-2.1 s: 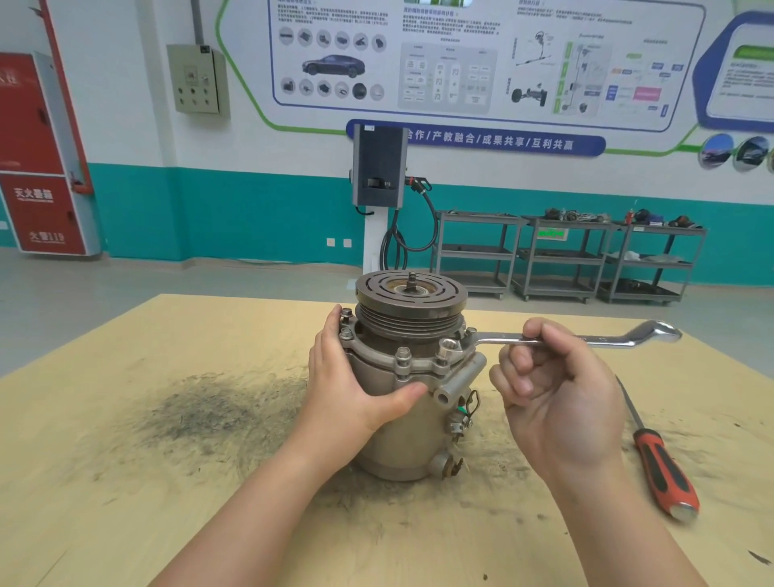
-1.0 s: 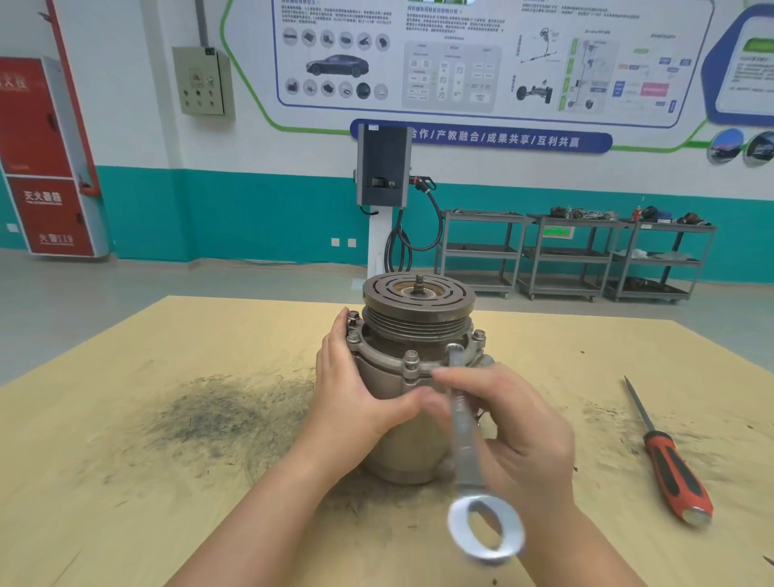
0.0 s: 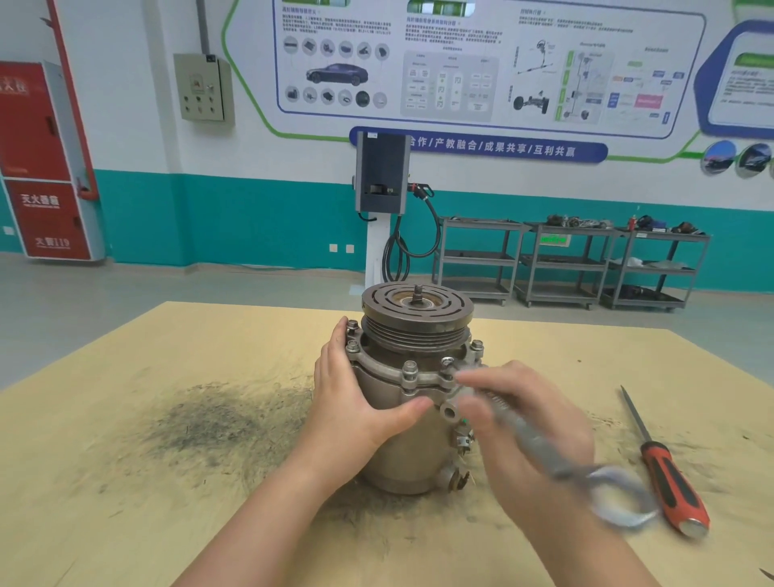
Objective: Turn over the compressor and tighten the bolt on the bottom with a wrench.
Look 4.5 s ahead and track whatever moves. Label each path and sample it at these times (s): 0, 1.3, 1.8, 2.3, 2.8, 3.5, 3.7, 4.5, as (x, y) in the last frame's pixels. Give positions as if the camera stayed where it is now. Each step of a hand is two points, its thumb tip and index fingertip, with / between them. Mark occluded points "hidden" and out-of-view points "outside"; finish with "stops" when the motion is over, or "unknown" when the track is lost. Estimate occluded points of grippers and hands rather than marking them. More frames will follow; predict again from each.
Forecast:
silver offset ring wrench: (522, 428) (577, 396) (573, 413) (554, 359) (562, 349) (441, 458) (475, 439) (583, 372)
right hand: (460, 387)/(452, 384) (535, 353)/(491, 366) (505, 360)/(480, 364) (519, 340)/(512, 349) (539, 330)/(514, 342) (414, 418)/(433, 394) (434, 397)/(443, 384) (555, 339)/(523, 356)

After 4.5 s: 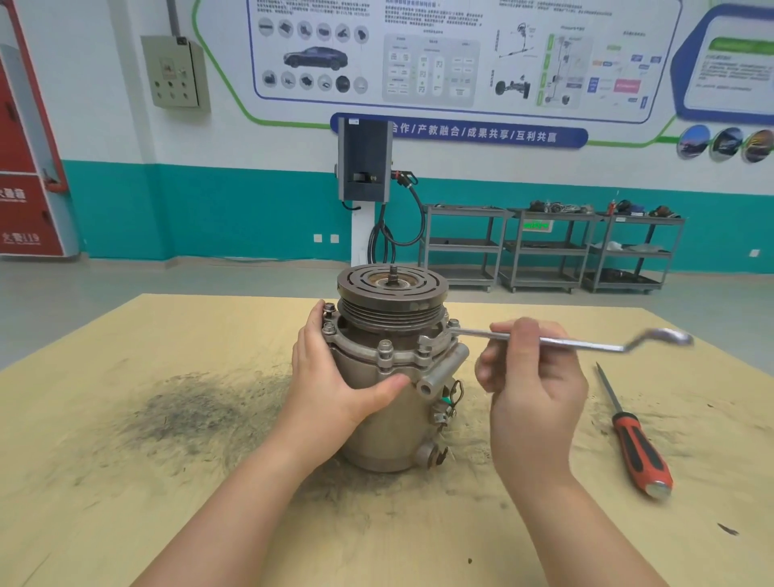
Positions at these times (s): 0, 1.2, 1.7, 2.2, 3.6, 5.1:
silver offset ring wrench: (550, 343) (533, 326) (517, 375) (530, 334) (546, 350) (461, 423)
right hand: (525, 312)/(494, 330) (511, 307)/(485, 322) (462, 341)/(440, 346) (502, 323)/(492, 329) (504, 331)/(477, 345) (421, 362)/(417, 348)

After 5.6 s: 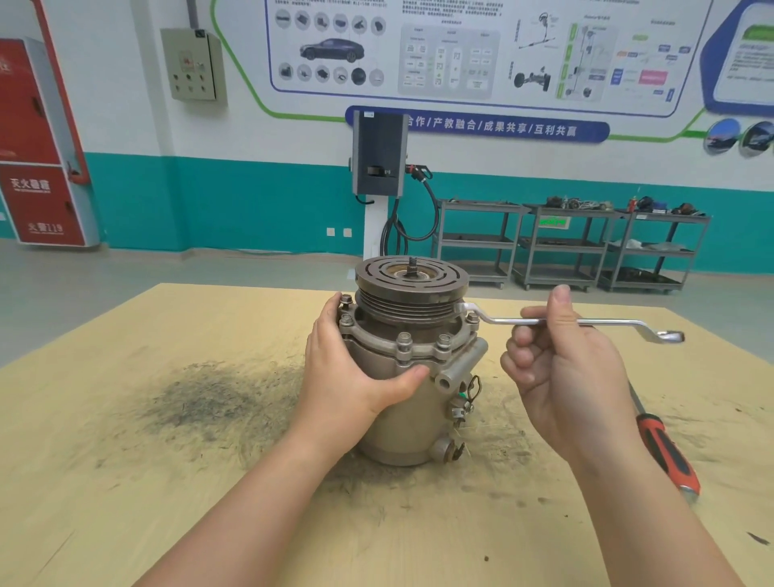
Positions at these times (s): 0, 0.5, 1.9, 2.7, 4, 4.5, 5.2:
silver offset ring wrench: (568, 322) (562, 323) (553, 319) (545, 377) (571, 330) (525, 390) (558, 330)
left hand: (427, 374)/(341, 291) (449, 373)/(332, 287) (438, 376)/(340, 279) (421, 374)/(338, 279) stops
right hand: (559, 289)/(521, 311) (550, 294)/(526, 306) (559, 293)/(544, 309) (484, 342)/(464, 340) (547, 314)/(525, 322) (475, 354)/(450, 354) (527, 310)/(510, 324)

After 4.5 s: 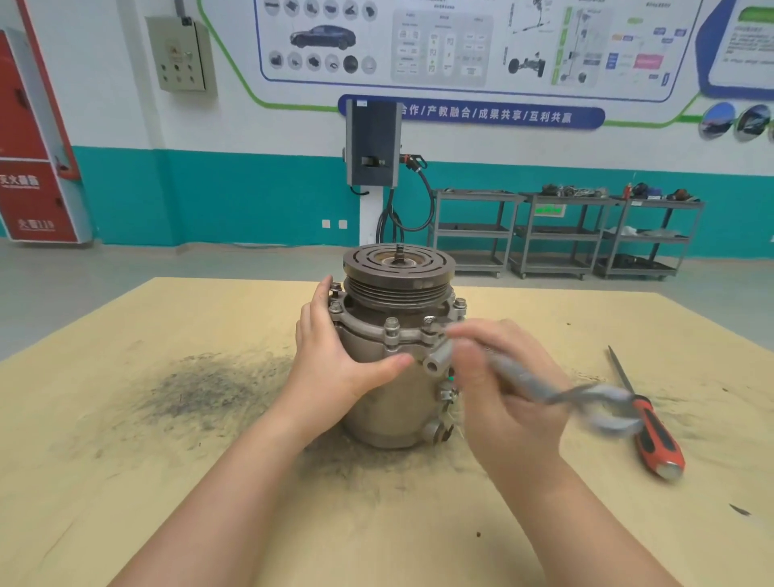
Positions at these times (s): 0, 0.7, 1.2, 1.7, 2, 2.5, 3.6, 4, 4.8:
silver offset ring wrench: (510, 369) (545, 312) (430, 400) (537, 315) (557, 314) (568, 313) (557, 308) (530, 304) (555, 309)
right hand: (462, 335)/(439, 337) (515, 294)/(498, 308) (406, 357)/(406, 354) (512, 300)/(500, 308) (520, 296)/(484, 314) (545, 290)/(505, 308) (530, 288)/(503, 302) (513, 285)/(490, 299) (523, 295)/(509, 304)

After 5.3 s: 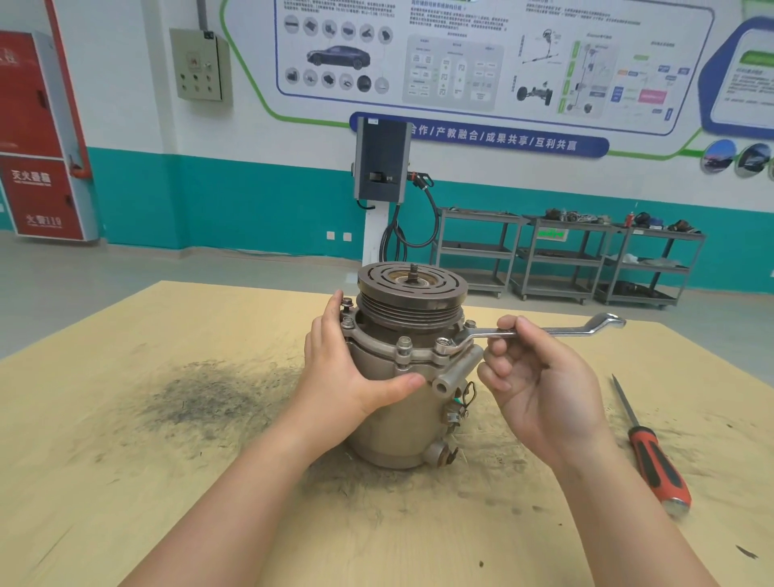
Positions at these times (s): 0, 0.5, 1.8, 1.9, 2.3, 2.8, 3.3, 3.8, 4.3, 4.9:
silver offset ring wrench: (532, 332) (542, 373) (554, 337) (539, 336) (478, 412) (569, 338) (463, 406) (568, 340) (587, 347) (584, 346)
left hand: (422, 380)/(341, 283) (423, 380)/(344, 281) (420, 382)/(340, 285) (420, 381)/(340, 285) (427, 377)/(337, 291) (449, 376)/(337, 292) stops
right hand: (516, 320)/(500, 324) (484, 341)/(458, 353) (530, 320)/(506, 326) (521, 321)/(499, 326) (443, 365)/(441, 357) (537, 322)/(524, 330) (445, 361)/(437, 359) (531, 325)/(537, 329) (528, 312)/(534, 338) (572, 317)/(539, 335)

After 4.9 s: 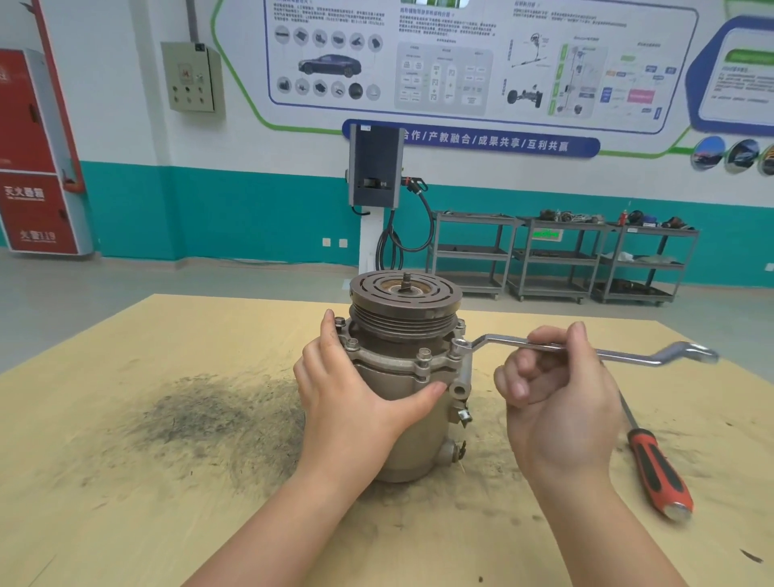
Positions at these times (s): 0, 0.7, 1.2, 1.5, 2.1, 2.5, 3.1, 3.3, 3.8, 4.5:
silver offset ring wrench: (578, 352) (528, 408) (555, 340) (533, 412) (562, 345) (547, 406) (558, 345) (557, 347) (486, 440) (529, 373)
left hand: (442, 386)/(328, 301) (445, 388)/(326, 302) (442, 391)/(329, 302) (446, 390)/(325, 302) (439, 390)/(324, 303) (440, 389)/(323, 302) (440, 390)/(325, 302) (440, 391)/(324, 303) (445, 389)/(325, 299) (455, 378)/(429, 407)
right hand: (565, 322)/(532, 342) (483, 367)/(456, 375) (551, 315)/(526, 332) (488, 359)/(458, 371) (544, 322)/(525, 338) (498, 351)/(464, 373) (537, 325)/(520, 339) (535, 326)/(519, 340) (439, 369)/(439, 378) (473, 333)/(462, 380)

